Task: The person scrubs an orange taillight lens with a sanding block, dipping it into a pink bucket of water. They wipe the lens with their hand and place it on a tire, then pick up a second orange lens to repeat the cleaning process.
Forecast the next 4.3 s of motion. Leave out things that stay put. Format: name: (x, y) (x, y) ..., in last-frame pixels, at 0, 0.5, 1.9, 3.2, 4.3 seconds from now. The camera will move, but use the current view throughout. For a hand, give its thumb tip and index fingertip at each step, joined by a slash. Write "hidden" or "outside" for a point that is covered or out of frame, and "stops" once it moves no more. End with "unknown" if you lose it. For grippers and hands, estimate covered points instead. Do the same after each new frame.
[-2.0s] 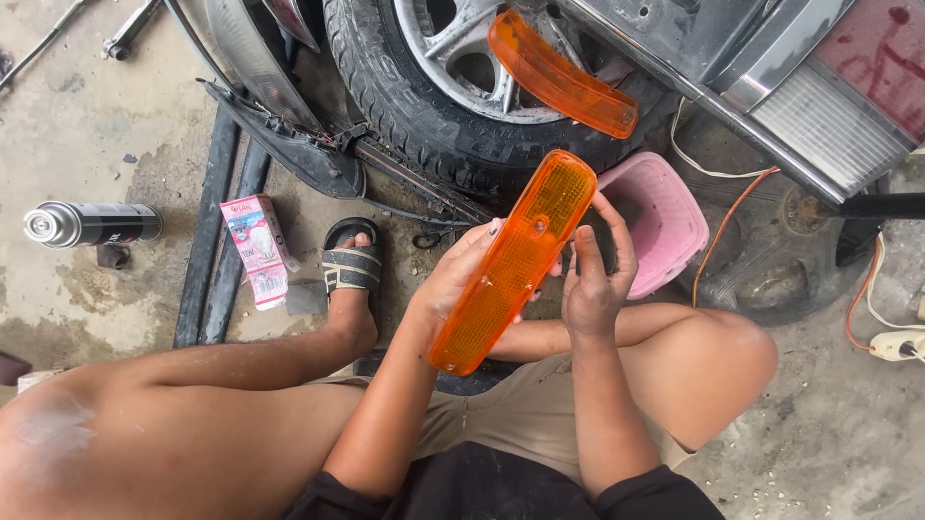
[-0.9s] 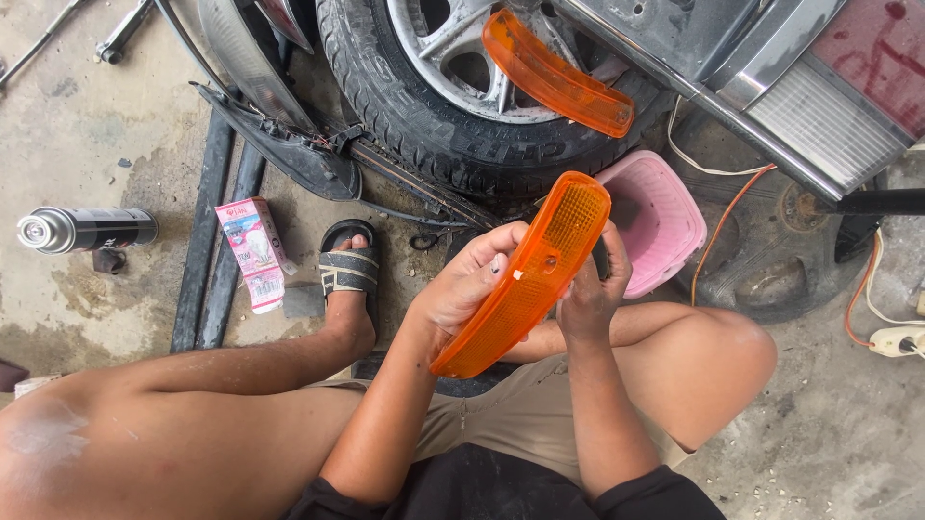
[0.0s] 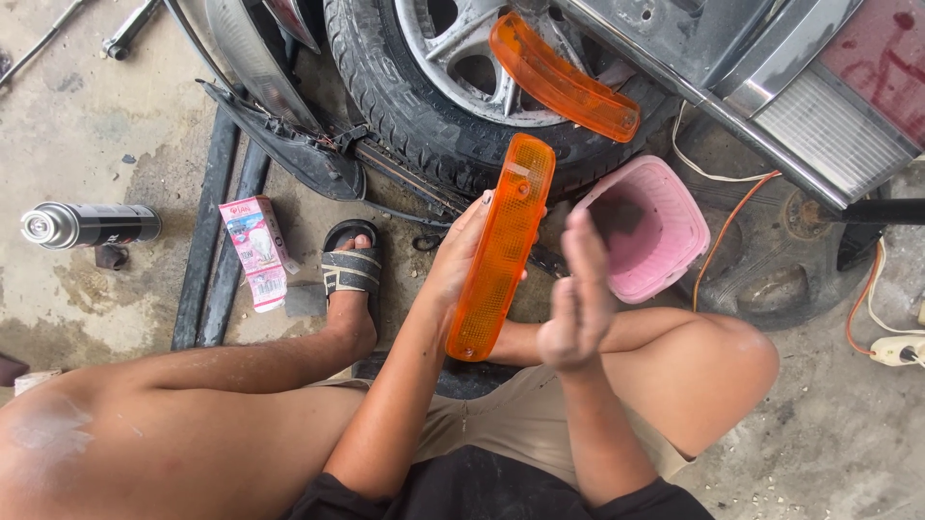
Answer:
orange taillight lens: (502, 247) (492, 265) (504, 255) (483, 247) (514, 267)
dark sanding block: (551, 244) (520, 234) hidden (496, 216) hidden
left hand: (489, 200)/(516, 186) (493, 217)/(514, 208) (512, 218)/(524, 202) (491, 204)/(504, 207) (535, 234)/(549, 220)
right hand: (565, 278)/(566, 227) (518, 292)/(504, 232) (541, 222)/(544, 190) (490, 279)/(501, 205) (535, 227)/(548, 169)

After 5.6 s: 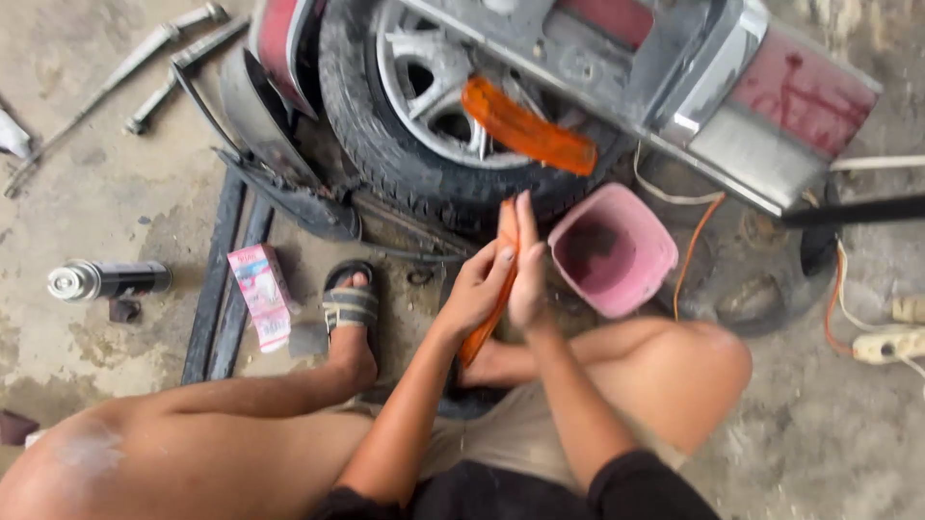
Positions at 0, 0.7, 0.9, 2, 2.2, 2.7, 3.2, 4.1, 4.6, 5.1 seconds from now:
orange taillight lens: (503, 285) (503, 282) (484, 277) (526, 288) (482, 277) (523, 285) (560, 280) (495, 254) (502, 254) (495, 243)
left hand: (512, 254)/(519, 242) (518, 249)/(527, 241) (487, 248)/(500, 241) (538, 258)/(549, 255) (481, 237)/(498, 236) (511, 264)/(532, 262) (566, 385)/(546, 261) (427, 244)/(467, 235) (428, 235)/(481, 211) (416, 228)/(475, 210)
right hand: (540, 248)/(523, 198) (549, 248)/(529, 189) (505, 289)/(502, 229) (567, 259)/(541, 197) (478, 300)/(493, 240) (522, 260)/(536, 234) (590, 256)/(565, 243) (468, 341)/(460, 265) (506, 286)/(508, 219) (502, 271)/(495, 210)

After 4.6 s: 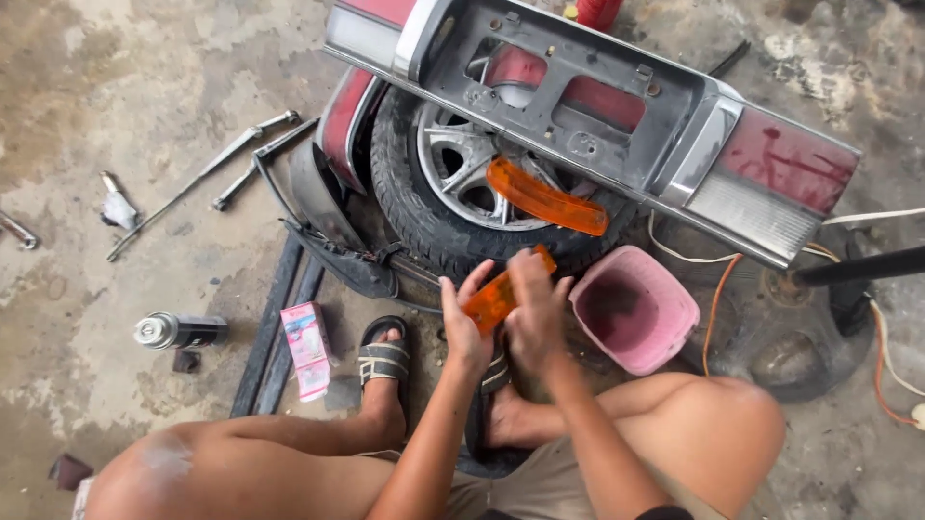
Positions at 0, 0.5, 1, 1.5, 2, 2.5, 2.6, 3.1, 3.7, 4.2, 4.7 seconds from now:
orange taillight lens: (504, 293) (498, 283) (503, 273) (501, 277) (487, 275) (495, 272) (486, 277) (495, 274) (494, 280) (497, 278) (477, 267)
left hand: (438, 275)/(485, 256) (427, 269)/(480, 255) (435, 262)/(488, 255) (429, 264)/(496, 253) (419, 273)/(473, 258) (421, 268)/(476, 259) (431, 259)/(482, 250) (483, 282)/(497, 246) (514, 293)/(496, 256) (497, 302)/(498, 256) (489, 288)/(471, 258)
right hand: (507, 319)/(508, 262) (504, 305)/(498, 254) (461, 391)/(453, 300) (529, 279)/(516, 234) (471, 336)/(468, 274) (459, 377)/(449, 301) (500, 290)/(494, 243) (494, 299)/(517, 252) (522, 333)/(506, 250) (535, 278)/(526, 241) (482, 356)/(477, 256)

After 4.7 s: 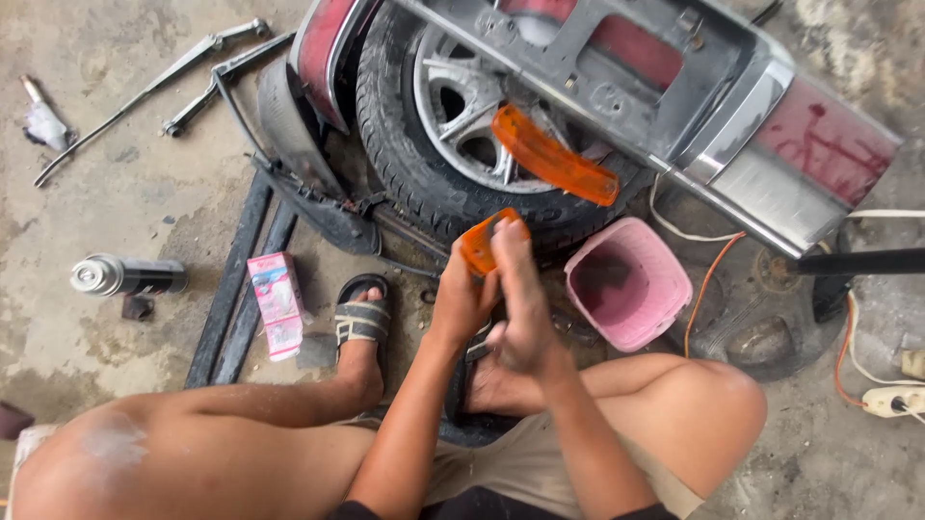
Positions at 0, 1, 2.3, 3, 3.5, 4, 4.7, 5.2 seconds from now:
orange taillight lens: (487, 243) (496, 250) (481, 264) (503, 270) (514, 282) (511, 283) (509, 291) (491, 271)
dark sanding block: (500, 228) hidden hidden (505, 283) hidden hidden hidden hidden
left hand: (498, 266)/(480, 232) (515, 265)/(489, 243) (466, 240)/(489, 235) (502, 257)/(517, 242) (515, 271)/(525, 262) (517, 268)/(525, 258) (514, 272)/(526, 269) (486, 244)/(503, 250)
right hand: (497, 347)/(491, 233) (538, 272)/(526, 216) (502, 297)/(490, 233) (511, 300)/(508, 236) (549, 257)/(539, 210) (535, 271)/(538, 223) (532, 258)/(530, 216) (502, 273)/(497, 236)

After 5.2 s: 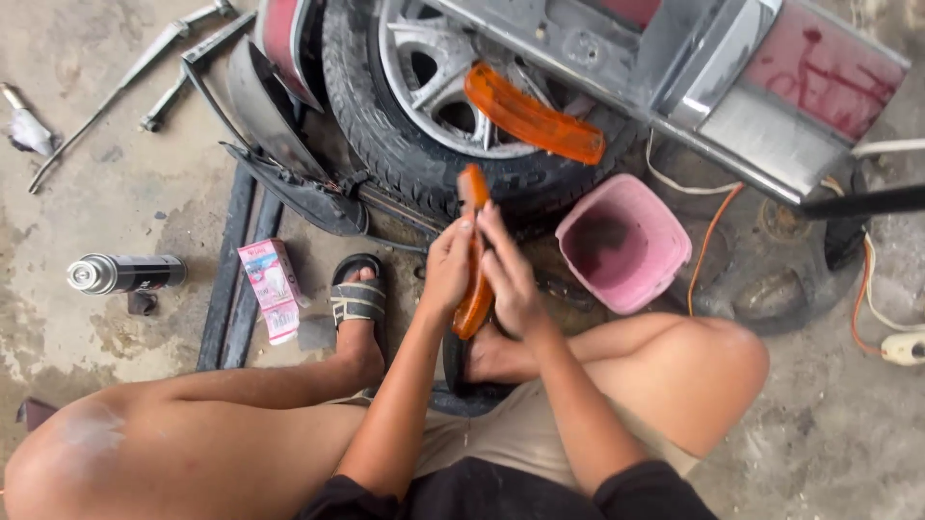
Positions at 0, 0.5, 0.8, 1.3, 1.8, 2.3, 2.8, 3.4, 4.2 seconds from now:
orange taillight lens: (476, 253) (454, 244) (429, 225) (418, 226) (394, 228) (469, 245) (488, 257) (526, 278) (506, 267)
dark sanding block: hidden hidden (441, 254) (435, 248) (457, 232) (478, 217) (506, 237) hidden hidden
left hand: (468, 225)/(487, 230) (439, 217)/(460, 228) (406, 213)/(429, 216) (391, 216)/(405, 207) (358, 220)/(379, 209) (452, 218)/(478, 231) (473, 223)/(502, 251) (529, 257)/(525, 285) (504, 245)/(521, 262)
right hand: (485, 254)/(478, 216) (462, 272)/(452, 234) (449, 296)/(437, 258) (438, 293)/(430, 250) (426, 336)/(423, 281) (467, 274)/(475, 216) (483, 299)/(502, 238) (552, 227)/(561, 182) (500, 279)/(525, 222)

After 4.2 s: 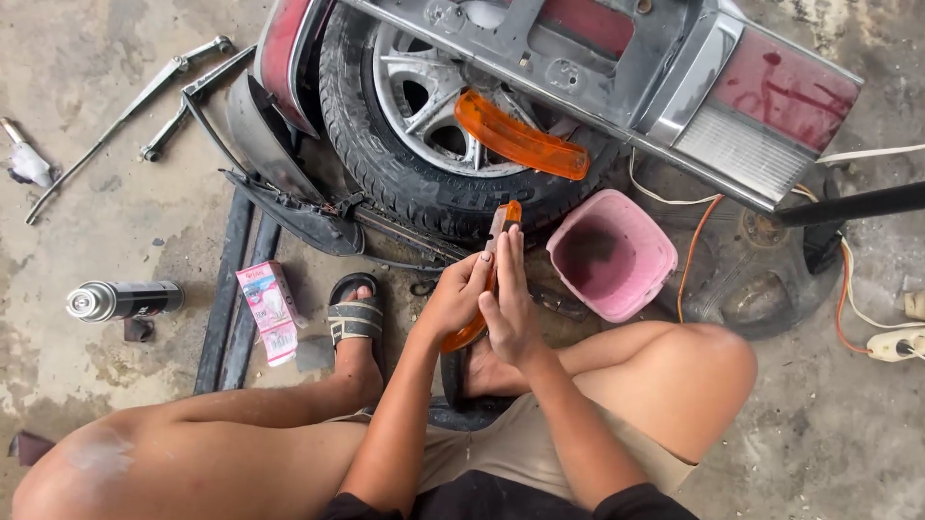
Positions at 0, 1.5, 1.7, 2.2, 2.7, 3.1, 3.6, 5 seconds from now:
orange taillight lens: (488, 279) (410, 238) (414, 237) (484, 281) (477, 270) (472, 270) (494, 298) (424, 247)
dark sanding block: hidden hidden (441, 260) (469, 247) (496, 234) (483, 237) hidden (494, 290)
left hand: (485, 257)/(503, 273) (386, 233)/(404, 227) (379, 225)/(413, 226) (483, 248)/(489, 287) (467, 245)/(473, 283) (463, 245)/(475, 284) (498, 265)/(493, 303) (398, 227)/(433, 218)
right hand: (481, 290)/(503, 235) (441, 311)/(435, 250) (435, 331)/(439, 264) (505, 249)/(501, 202) (478, 295)/(489, 235) (469, 303)/(471, 242) (521, 242)/(509, 192) (514, 299)/(499, 253)

